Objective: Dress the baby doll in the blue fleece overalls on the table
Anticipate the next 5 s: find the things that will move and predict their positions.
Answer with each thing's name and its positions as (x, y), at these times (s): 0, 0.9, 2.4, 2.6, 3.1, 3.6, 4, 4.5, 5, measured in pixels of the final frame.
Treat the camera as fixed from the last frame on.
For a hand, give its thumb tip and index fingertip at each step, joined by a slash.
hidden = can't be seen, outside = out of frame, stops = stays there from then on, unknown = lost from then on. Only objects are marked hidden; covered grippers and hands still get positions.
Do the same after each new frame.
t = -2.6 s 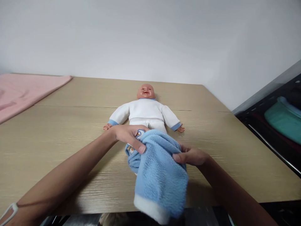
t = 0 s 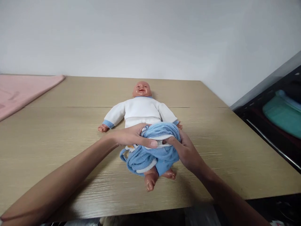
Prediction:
blue fleece overalls: (153, 151) (164, 171) (156, 161) (156, 160) (153, 158) (151, 159) (151, 160) (150, 155) (145, 154)
left hand: (159, 147)/(163, 141) (152, 162)/(156, 151) (159, 159)/(161, 147) (157, 160)/(156, 154) (153, 163)/(157, 150) (154, 168)/(162, 155) (153, 167)/(154, 157) (149, 154)/(140, 140) (128, 155)/(133, 143)
right hand: (164, 134)/(161, 130) (169, 178)/(173, 172) (169, 164)/(176, 153) (172, 158)/(173, 153) (173, 160)/(169, 145) (172, 159)/(168, 148) (171, 162)/(168, 151) (166, 141)/(167, 141) (156, 142)/(156, 139)

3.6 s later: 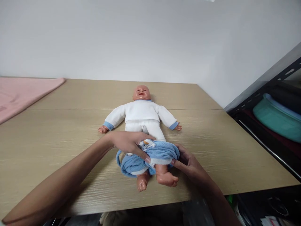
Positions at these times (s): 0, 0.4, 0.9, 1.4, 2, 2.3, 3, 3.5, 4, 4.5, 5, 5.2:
blue fleece overalls: (150, 157) (150, 158) (149, 153) (145, 153) (144, 142) (144, 140) (142, 134) (142, 135) (144, 138) (143, 137) (142, 138) (142, 136)
left hand: (153, 164)/(160, 153) (152, 164)/(153, 155) (148, 152)/(140, 139) (129, 153)/(133, 143) (127, 130)/(125, 132) (129, 126)/(127, 128) (130, 115)/(130, 119) (128, 119)/(128, 122) (126, 126)/(125, 127) (126, 120)/(128, 120) (128, 121)/(126, 122) (129, 114)/(127, 116)
right hand: (169, 157)/(166, 147) (169, 159)/(166, 149) (164, 140)/(165, 140) (155, 141)/(154, 139) (156, 125)/(156, 127) (154, 124)/(153, 124) (151, 118)/(153, 119) (157, 120)/(156, 119) (159, 127)/(161, 129) (162, 120)/(160, 120) (157, 124)/(159, 125) (152, 117)/(155, 116)

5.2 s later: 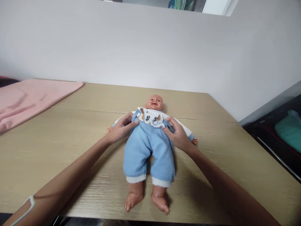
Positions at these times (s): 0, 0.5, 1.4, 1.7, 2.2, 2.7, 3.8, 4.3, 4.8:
blue fleece overalls: (150, 144) (151, 144) (152, 144) (153, 138) (155, 139) (154, 141) (156, 142) (153, 143) (150, 145)
left hand: (139, 121)/(137, 122) (135, 128)/(134, 130) (135, 135)/(137, 128) (137, 128)/(138, 128) (134, 120)/(139, 122) (138, 122)/(140, 124) (135, 123)/(139, 124) (133, 119)/(136, 115) (133, 121)/(138, 119)
right hand: (161, 125)/(164, 125) (166, 129)/(169, 134) (167, 136)/(167, 133) (170, 127)/(165, 126) (173, 123)/(168, 125) (170, 124)/(167, 128) (172, 123)/(172, 129) (170, 126)/(172, 131) (171, 128)/(173, 133)

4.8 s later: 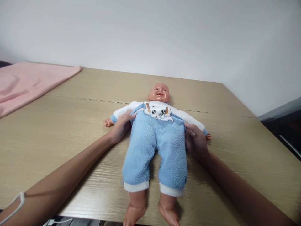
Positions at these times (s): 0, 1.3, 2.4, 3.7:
left hand: (137, 114)/(143, 111) (139, 110)/(136, 114) (132, 111)/(132, 112) (126, 107)/(127, 111)
right hand: (183, 123)/(184, 128) (177, 121)/(180, 122) (131, 107)/(125, 105) (138, 102)/(135, 103)

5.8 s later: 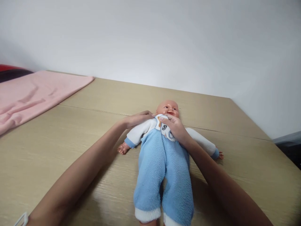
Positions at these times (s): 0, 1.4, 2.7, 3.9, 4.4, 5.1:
blue fleece overalls: (165, 160) (167, 170) (166, 170) (164, 166) stops
left hand: (154, 116)/(150, 116) (183, 135)/(182, 128) (200, 140)/(195, 137) (183, 129)/(185, 126) (181, 122)/(183, 123) (175, 123)/(180, 124)
right hand: (158, 117)/(158, 120) (205, 156)/(205, 142) (193, 146)/(190, 141) (192, 130)/(188, 133) unknown

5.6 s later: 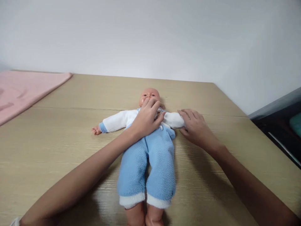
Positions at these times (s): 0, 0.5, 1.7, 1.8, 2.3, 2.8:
left hand: (164, 112)/(165, 110) (128, 128)/(128, 129) (131, 126)/(127, 132) (130, 127)/(127, 131) (149, 123)/(148, 120) (176, 125)/(175, 115)
right hand: (181, 125)/(177, 113) (170, 127)/(175, 128) (167, 128)/(170, 130) (168, 128)/(172, 130) (187, 132)/(188, 121) (185, 134)/(193, 115)

